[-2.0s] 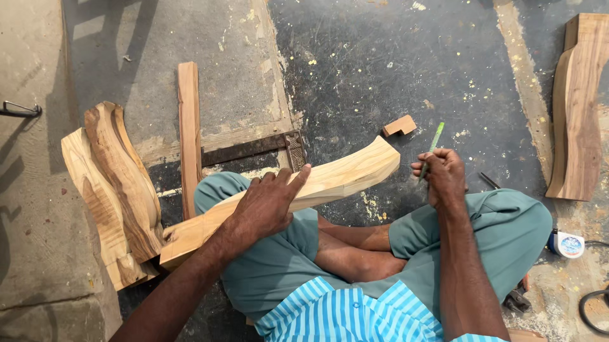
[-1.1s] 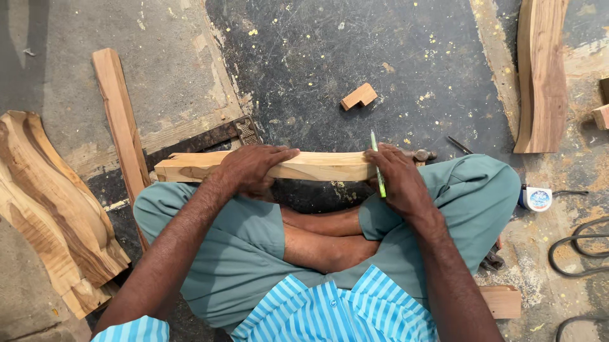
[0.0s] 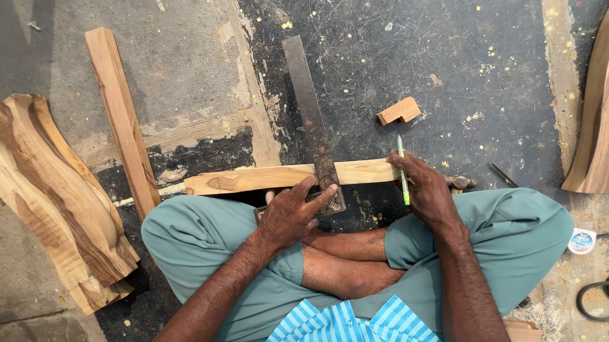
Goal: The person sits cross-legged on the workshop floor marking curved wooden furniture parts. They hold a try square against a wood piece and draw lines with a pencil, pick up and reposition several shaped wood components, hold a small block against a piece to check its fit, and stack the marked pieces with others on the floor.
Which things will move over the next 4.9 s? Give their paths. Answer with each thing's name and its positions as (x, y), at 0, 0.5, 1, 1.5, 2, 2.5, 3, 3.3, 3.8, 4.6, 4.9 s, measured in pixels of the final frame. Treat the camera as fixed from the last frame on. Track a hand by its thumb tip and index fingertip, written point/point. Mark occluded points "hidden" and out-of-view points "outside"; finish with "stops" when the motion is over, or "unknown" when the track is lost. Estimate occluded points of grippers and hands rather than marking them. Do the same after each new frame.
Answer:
pale curved wooden leg: (295, 176) (293, 179) (296, 184) (294, 193) (293, 190) (291, 190) (292, 189) (291, 184) (299, 172) (298, 148) (318, 152)
metal try square: (316, 138) (324, 122) (323, 110) (323, 110) (324, 114) (352, 108) (359, 109) (360, 114) (246, 54) (180, 43) (180, 43)
green pencil: (403, 171) (403, 170) (381, 209) (370, 217) (403, 217) (410, 213) (409, 220) (402, 217) (339, 221) hidden hidden
left hand: (317, 222)/(334, 186) (322, 216)/(342, 182) (325, 217)/(344, 187) (329, 220)/(345, 193) (326, 219)/(346, 190) (350, 212)/(367, 191) (351, 214)/(370, 191) (349, 215)/(370, 188) (275, 140)/(264, 91) (304, 187)/(331, 176) (319, 183)/(351, 175)
right hand: (404, 177)/(392, 157) (403, 177)/(391, 152) (365, 196)/(363, 183) (357, 205)/(356, 189) (385, 200)/(383, 188) (390, 199)/(391, 187) (386, 212)/(384, 197) (387, 207)/(385, 190) (350, 229)/(353, 218) (371, 215)/(382, 191) (392, 172)/(392, 168)

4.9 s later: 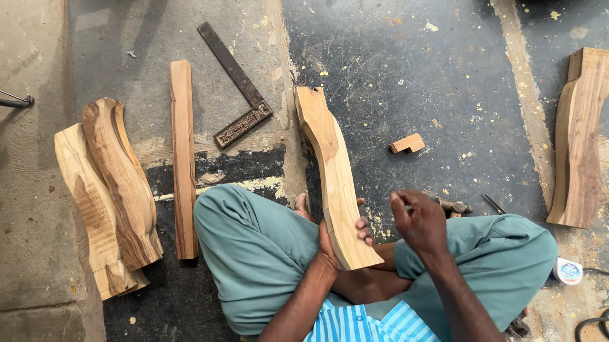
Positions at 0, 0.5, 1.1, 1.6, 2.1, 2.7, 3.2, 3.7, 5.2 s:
pale curved wooden leg: (335, 179) (336, 173) (337, 170) (359, 166) (362, 172) (322, 176) (329, 184) (339, 173) (370, 150)
small L-shaped wooden block: (407, 143) (408, 151) (404, 167) (408, 170) (408, 170) (408, 170) (408, 170) (408, 170) (375, 232)
left hand: (333, 207)/(361, 202) (329, 202)/(362, 197) (331, 199)/(364, 196) (358, 207)/(365, 204) (353, 202)/(363, 197) (208, 167)/(237, 136) (246, 221)/(284, 211) (327, 224)/(355, 227) (358, 198)/(385, 208)
right hand: (397, 199)/(397, 198) (400, 162)/(418, 149) (389, 179)/(404, 164) (369, 236)/(379, 209) (386, 226)/(381, 208) (385, 178)/(380, 175) (391, 149)/(385, 125) (416, 151)/(436, 136) (360, 246)/(382, 232)

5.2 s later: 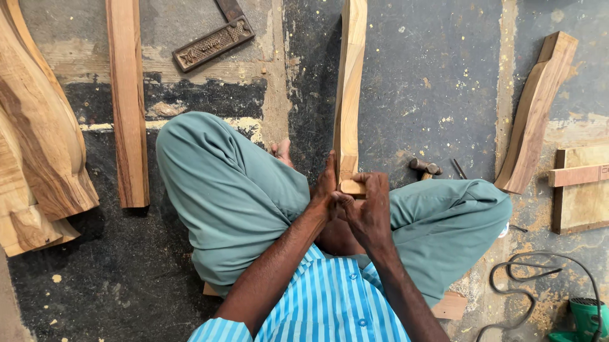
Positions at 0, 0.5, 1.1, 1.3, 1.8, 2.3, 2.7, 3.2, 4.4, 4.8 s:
pale curved wooden leg: (348, 103) (348, 95) (344, 98) (345, 94) (346, 115) (357, 175) (353, 169) (348, 161) (347, 170) (346, 135)
small L-shaped wooden block: (353, 187) (353, 176) (350, 197) (350, 182) (430, 130) (375, 122) (364, 108) (349, 103) (399, 97) (398, 103)
left hand: (328, 152)/(349, 166) (328, 147)/(349, 161) (328, 144)/(350, 163) (323, 144)/(346, 158) (328, 158)/(350, 172) (350, 178)/(317, 143) (362, 171)/(328, 129) (359, 170)/(334, 133) (355, 161)/(325, 121) (355, 123)/(314, 75)
right hand: (333, 200)/(356, 188) (332, 190)/(356, 176) (331, 195)/(354, 181) (328, 208)/(351, 194) (411, 126)/(419, 122) (362, 128)/(368, 116) (350, 114)/(362, 107) (329, 122)/(349, 109) (382, 90)/(389, 93) (359, 187)/(353, 154)

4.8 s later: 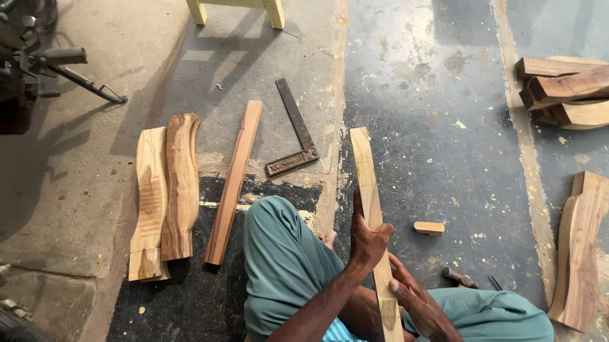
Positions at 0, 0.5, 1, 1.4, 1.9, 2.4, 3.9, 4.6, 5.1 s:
pale curved wooden leg: (375, 233) (301, 192) (149, 200) (135, 191) (149, 211) stops
brown curved wooden leg: (581, 252) (581, 252) (581, 252) (581, 252) (581, 252) (574, 258) (375, 221) (413, 215) (400, 211)
left hand: (387, 226)/(356, 188) (283, 241)/(258, 203) (178, 219)/(127, 206) (159, 199)/(113, 198) (211, 206)/(194, 193) (325, 233)/(321, 212) (338, 174)/(349, 169) (440, 263)/(447, 259) (416, 251)/(453, 241)
right hand: (391, 284)/(391, 256) (368, 224)/(361, 164) (338, 220)/(338, 185) (398, 224)/(410, 205) (424, 261)/(433, 247) (549, 305)/outside (420, 306)/(423, 283) (490, 300)/(487, 272) (460, 306)/(461, 273)

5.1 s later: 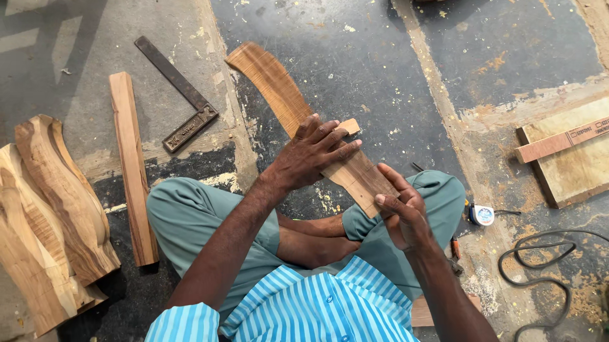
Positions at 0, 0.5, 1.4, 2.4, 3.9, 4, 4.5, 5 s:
brown curved wooden leg: (309, 133) (298, 109) (290, 99) (280, 99) (288, 107) (286, 106) (286, 89) (276, 148)
metal try square: (185, 89) (185, 89) (185, 89) (289, 119) (289, 128) (288, 127) (190, 128) (180, 82)
left hand: (336, 166)/(360, 143) (239, 146)/(232, 129) (302, 172)/(302, 169) (316, 179)/(310, 168) (309, 173)/(298, 158) (307, 172)/(297, 161) (187, 160)/(187, 151) (254, 133)/(237, 99)
right hand: (381, 199)/(379, 170) (319, 167)/(322, 153) (313, 180)/(321, 162) (322, 189)/(318, 160) (318, 189)/(307, 162) (315, 190)/(303, 164) (286, 159)/(321, 129) (370, 208)/(348, 169)

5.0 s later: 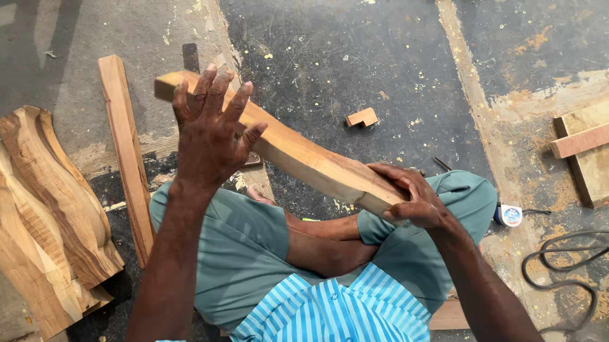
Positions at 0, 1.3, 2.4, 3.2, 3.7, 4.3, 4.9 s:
brown curved wooden leg: (290, 152) (309, 211) (312, 205) (312, 207) (308, 134) (311, 115) (336, 119)
small L-shaped wooden block: (362, 118) (313, 117) (315, 123) (362, 154) (351, 211) (370, 156) (357, 165)
left hand: (264, 128)/(244, 89) (302, 140)/(289, 139) (306, 145)/(290, 141) (299, 164)/(284, 169) (307, 180)/(310, 186) (287, 150)/(299, 165) (291, 151)/(294, 160)
right hand: (393, 214)/(367, 167) (312, 122)/(314, 114) (303, 125)/(316, 120) (361, 153)/(361, 153) (360, 209)/(351, 214) (374, 147)/(370, 153) (362, 160)/(361, 167)

